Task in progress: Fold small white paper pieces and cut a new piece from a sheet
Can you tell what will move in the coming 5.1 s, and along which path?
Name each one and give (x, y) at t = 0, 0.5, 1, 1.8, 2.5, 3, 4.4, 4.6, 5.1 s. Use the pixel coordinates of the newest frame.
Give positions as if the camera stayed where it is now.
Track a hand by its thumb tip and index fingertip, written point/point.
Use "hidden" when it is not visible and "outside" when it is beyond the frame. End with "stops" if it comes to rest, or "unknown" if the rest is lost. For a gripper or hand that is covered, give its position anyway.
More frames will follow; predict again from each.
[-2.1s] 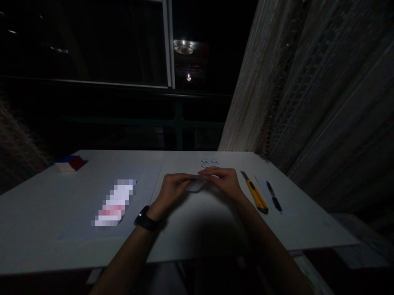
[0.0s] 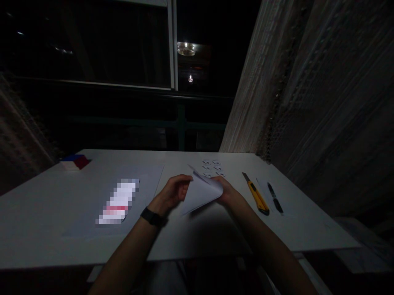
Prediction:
folded white paper: (201, 193) (194, 189) (192, 192) (191, 191) (188, 189) (185, 187) (184, 187) (184, 190) (185, 191)
right hand: (204, 182)/(199, 181) (203, 184)/(197, 182) (200, 183)/(196, 185) (200, 183)/(195, 184) (200, 182)/(196, 184) (200, 183)/(196, 185) (198, 182)/(198, 189) (198, 183)/(197, 189) (197, 184)/(200, 192)

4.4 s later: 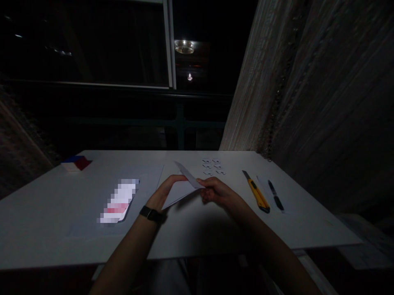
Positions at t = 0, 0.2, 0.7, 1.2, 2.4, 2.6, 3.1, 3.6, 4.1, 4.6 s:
folded white paper: (183, 186) (184, 189) (185, 190) (187, 185) (194, 178) (194, 179) (197, 186) (195, 195) stops
left hand: (189, 179)/(191, 182) (191, 181)/(192, 182) (190, 183)/(192, 182) (183, 177)/(187, 174) (194, 178)/(193, 179) (193, 178)/(196, 176) (198, 182)/(198, 184) (202, 188)/(187, 191) (198, 184)/(195, 185) (199, 186)/(196, 188)
right hand: (198, 181)/(198, 187) (198, 182)/(197, 188) (196, 182)/(200, 191) (198, 178)/(205, 189) (198, 181)/(199, 185) (201, 178)/(199, 179) (204, 176)/(207, 181) (206, 170)/(210, 180) (201, 172)/(206, 183) (201, 173)/(208, 184)

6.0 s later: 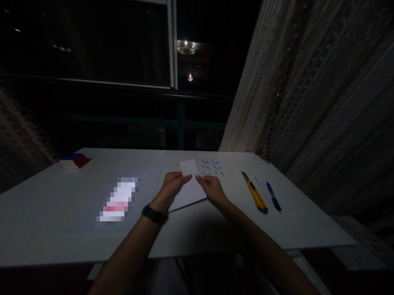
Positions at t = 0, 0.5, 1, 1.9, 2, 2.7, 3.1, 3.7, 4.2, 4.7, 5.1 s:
folded white paper: (190, 188) (188, 187) (185, 186) (183, 187) (183, 187) (181, 188) (188, 196) (200, 209) (201, 208) (200, 210) (201, 207)
left hand: (193, 177)/(189, 180) (191, 176)/(188, 179) (188, 174)/(185, 175) (187, 176)/(184, 176) (187, 176)/(184, 176) (187, 172)/(187, 175) (186, 173)/(185, 170) (197, 194)/(195, 194) stops
right hand: (196, 178)/(202, 189) (197, 178)/(201, 191) (196, 179)/(199, 190) (203, 170)/(202, 189) (201, 171)/(199, 189) (194, 184)/(196, 193) (198, 184)/(201, 187) (205, 193)/(208, 195) (213, 175)/(214, 186) (203, 194)/(211, 197) (214, 187)/(218, 192)

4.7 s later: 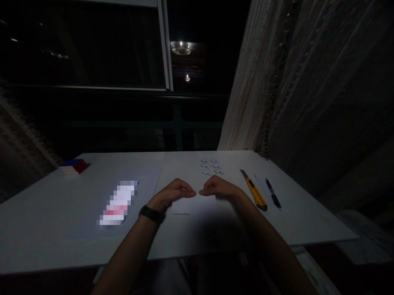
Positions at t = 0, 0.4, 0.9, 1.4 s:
right hand: (202, 195)/(211, 197) (213, 187)/(218, 192) (198, 192)/(202, 193) (208, 188)/(210, 188)

